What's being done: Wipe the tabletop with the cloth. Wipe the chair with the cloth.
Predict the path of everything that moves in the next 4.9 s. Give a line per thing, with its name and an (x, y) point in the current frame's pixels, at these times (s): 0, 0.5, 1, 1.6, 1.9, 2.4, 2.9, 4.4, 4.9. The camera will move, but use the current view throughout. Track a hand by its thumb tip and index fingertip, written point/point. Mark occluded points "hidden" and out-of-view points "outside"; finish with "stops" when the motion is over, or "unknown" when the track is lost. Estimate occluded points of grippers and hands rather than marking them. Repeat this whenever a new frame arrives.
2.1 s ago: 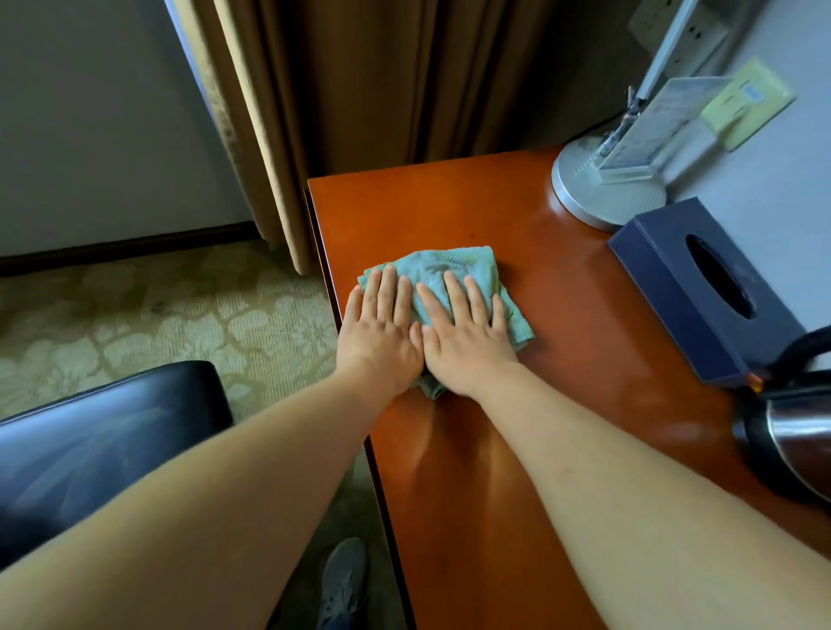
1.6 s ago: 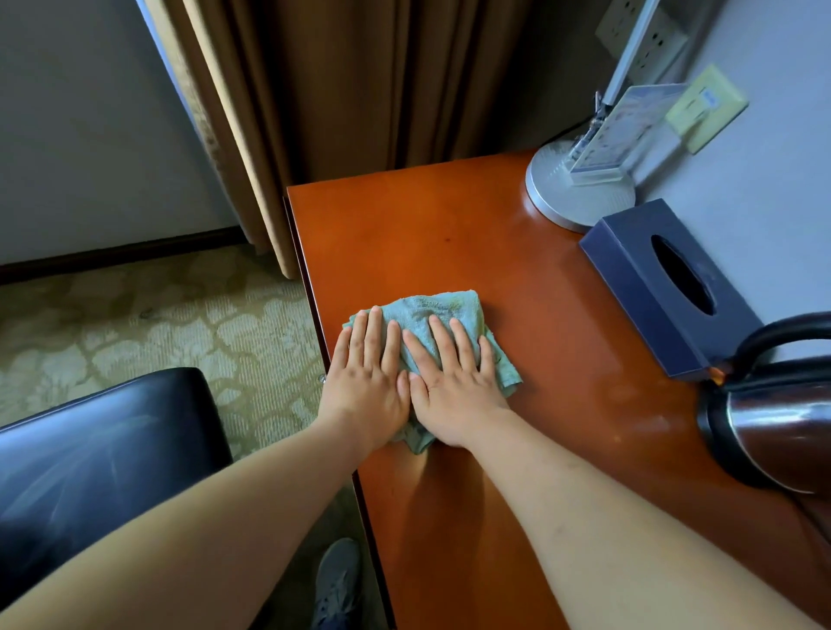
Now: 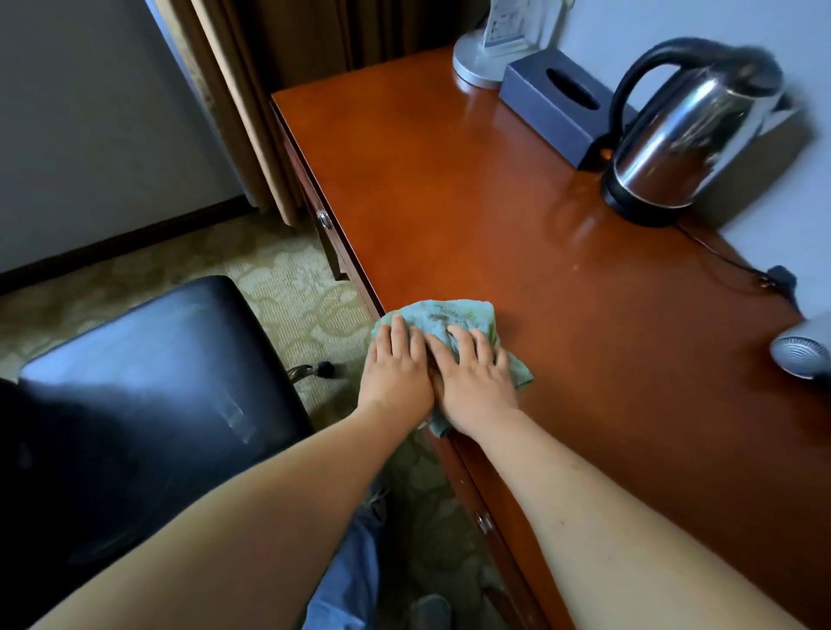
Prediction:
light green cloth: (449, 351) (494, 471) (252, 605) outside outside outside outside outside outside
black swivel chair: (130, 422) (130, 422) (130, 422) (130, 422) (130, 422) (130, 422) (130, 422) outside outside
left hand: (421, 362)/(408, 321) (445, 467)/(451, 428) (223, 579)/(241, 532) outside outside outside unknown
right hand: (436, 372)/(431, 328) (481, 488)/(475, 435) (259, 589)/(270, 539) outside outside outside outside outside outside

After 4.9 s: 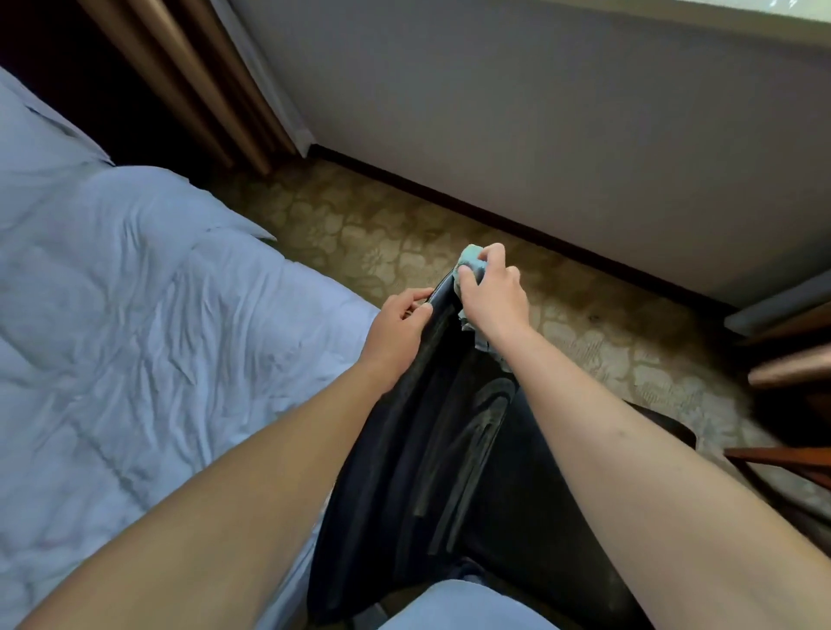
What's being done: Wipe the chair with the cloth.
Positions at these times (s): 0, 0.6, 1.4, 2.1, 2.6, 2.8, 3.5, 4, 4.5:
light green cloth: (473, 288) (420, 401) (414, 384) (472, 343) (386, 497) (371, 565) (422, 429) (463, 375) (380, 525)
black swivel chair: (454, 468) (472, 462) (463, 460) (468, 431) (481, 429) (476, 440) (465, 448) (480, 416) (479, 422)
left hand: (426, 303)/(436, 292) (413, 326)/(424, 306) (406, 335)/(417, 321) (425, 323)/(430, 311) (353, 443)/(374, 398) (339, 479)/(369, 428) (363, 430)/(365, 425) (404, 355)/(409, 349) (365, 420)/(367, 417)
right hand: (467, 266)/(480, 263) (409, 388)/(423, 380) (403, 365)/(419, 363) (463, 315)/(478, 311) (369, 478)/(386, 465) (349, 550)/(369, 528) (405, 402)/(422, 389) (451, 343)/(469, 336) (360, 497)/(379, 483)

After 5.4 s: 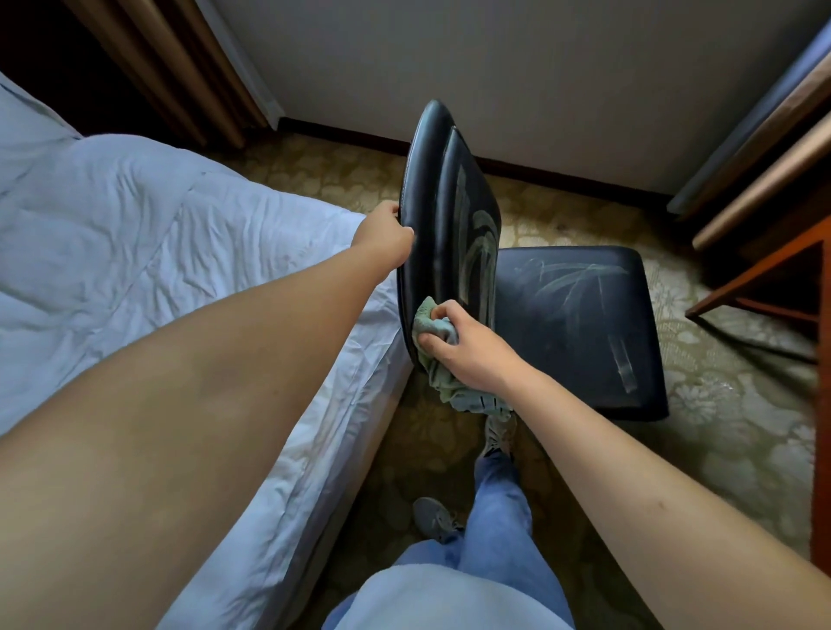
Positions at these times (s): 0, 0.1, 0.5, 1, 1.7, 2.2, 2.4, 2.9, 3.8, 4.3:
light green cloth: (445, 356) (445, 360) (451, 329) (439, 303) (431, 270) (446, 147) (462, 119) (458, 118) (456, 295) (622, 446)
black swivel chair: (487, 286) (487, 290) (488, 285) (485, 273) (484, 257) (475, 234) (477, 225) (471, 219) (452, 298) (483, 362)
left hand: (405, 228)/(401, 208) (406, 227)/(401, 208) (405, 228)/(396, 206) (407, 227)/(398, 209) (407, 215)/(403, 203) (410, 164)/(402, 195) (410, 162)/(400, 193) (410, 162)/(400, 191) (417, 246)/(435, 253) (555, 406)/(555, 402)
right hand: (420, 333)/(431, 321) (420, 340)/(431, 327) (433, 308)/(438, 296) (417, 288)/(426, 273) (414, 253)/(422, 244) (435, 123)/(443, 122) (454, 87)/(462, 90) (449, 91)/(460, 93) (435, 277)/(451, 267) (660, 413)/(678, 420)

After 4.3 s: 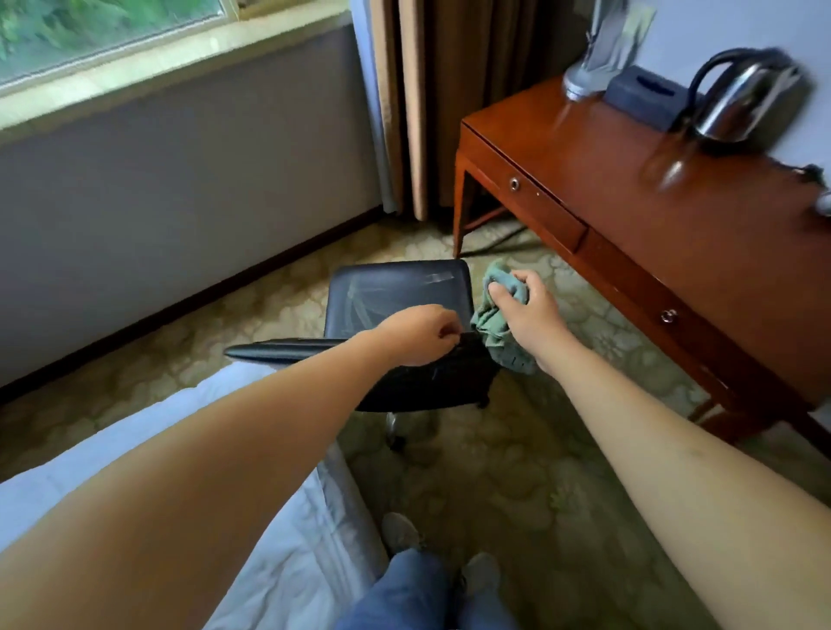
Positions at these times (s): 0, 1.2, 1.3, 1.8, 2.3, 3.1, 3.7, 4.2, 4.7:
light green cloth: (501, 316) (524, 359) (518, 356) (468, 388) (404, 434) (309, 398) (290, 399) (311, 398) (369, 397)
black swivel chair: (396, 357) (446, 355) (446, 362) (402, 396) (349, 426) (333, 418) (341, 412) stops
left hand: (456, 334)/(453, 335) (530, 301)/(521, 304) (530, 301)/(519, 305) (510, 312)/(503, 313) (376, 353)/(376, 340) (333, 356)/(341, 341) (353, 357)/(356, 329) (361, 360)/(361, 332) (359, 363)/(360, 335)
right hand: (496, 282)/(505, 278) (527, 343)/(545, 334) (517, 346)/(539, 333) (466, 378)/(483, 369) (400, 422)/(420, 408) (309, 386)/(317, 380) (292, 387)/(305, 382) (314, 386)/(331, 384) (379, 386)/(389, 384)

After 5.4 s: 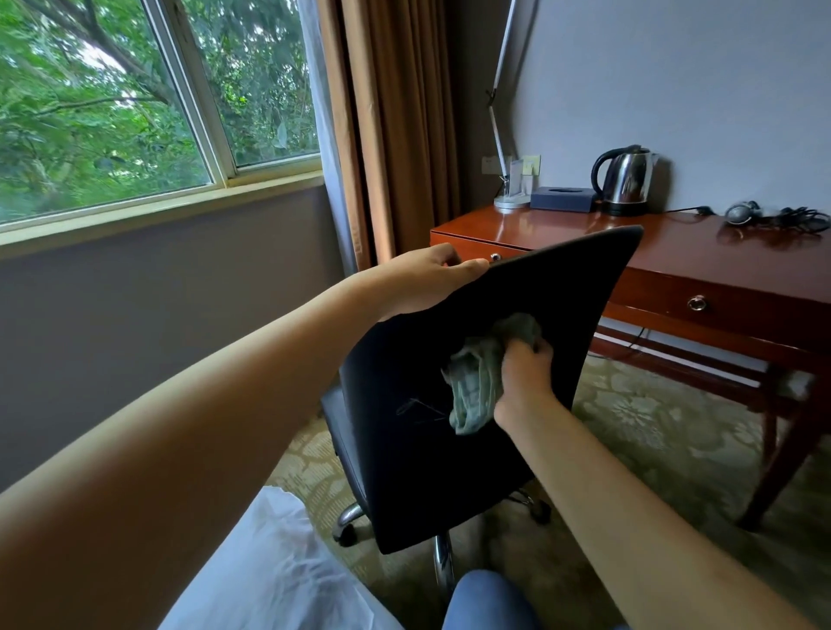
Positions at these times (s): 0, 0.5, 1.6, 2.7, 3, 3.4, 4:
light green cloth: (484, 370) (476, 392) (434, 408) (513, 369) (442, 414) (540, 371) (588, 374)
black swivel chair: (461, 390) (462, 395) (449, 406) (451, 400) (449, 401) (442, 401) (444, 397)
left hand: (486, 256)/(463, 278) (480, 267)/(462, 284) (544, 272)/(521, 255) (533, 275)/(509, 261) (526, 278)/(505, 267) (533, 278)/(510, 269) (534, 284)/(512, 263)
right hand: (506, 336)/(522, 329) (500, 346)/(493, 353) (441, 368)/(438, 380) (528, 342)/(555, 335) (456, 381)/(470, 381) (550, 350)/(568, 347) (596, 349)/(606, 345)

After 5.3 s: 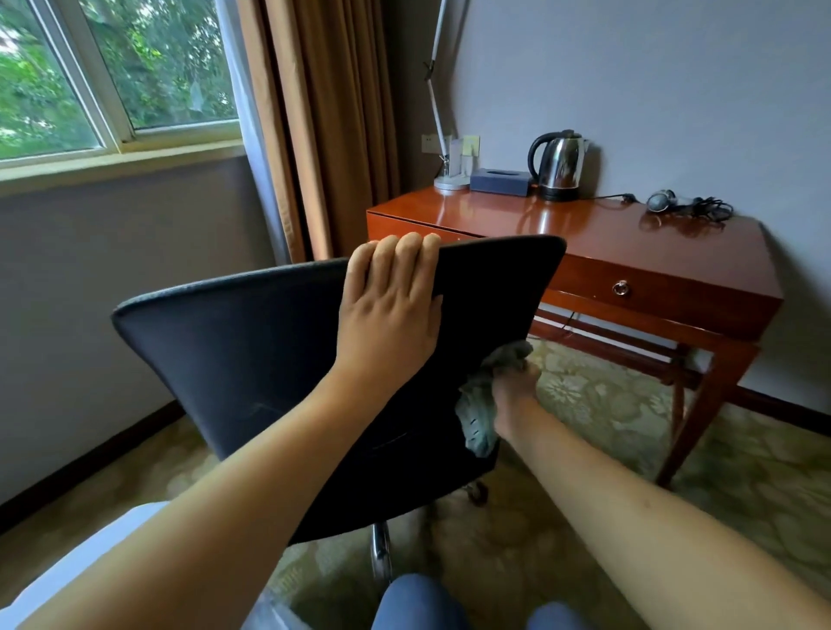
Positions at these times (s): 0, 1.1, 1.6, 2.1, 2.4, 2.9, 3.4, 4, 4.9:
light green cloth: (486, 394) (411, 458) (438, 436) (486, 365) (284, 413) (391, 408) (382, 419) (345, 445) (332, 421)
black swivel chair: (357, 390) (357, 384) (358, 385) (350, 393) (343, 394) (330, 403) (328, 393) (336, 377) (352, 372)
left hand: (432, 286)/(419, 233) (429, 295)/(419, 233) (430, 299)/(419, 236) (425, 309)/(415, 245) (405, 316)/(419, 245) (228, 334)/(181, 277) (176, 366)/(117, 331) (198, 415)/(160, 375) (217, 393)/(193, 382)
right hand: (503, 366)/(503, 361) (418, 429)/(437, 420) (452, 411)/(473, 402) (504, 332)/(524, 331) (364, 321)/(346, 318) (391, 385)/(422, 370) (389, 397)/(417, 381) (354, 420)/(376, 402) (330, 410)/(356, 390)

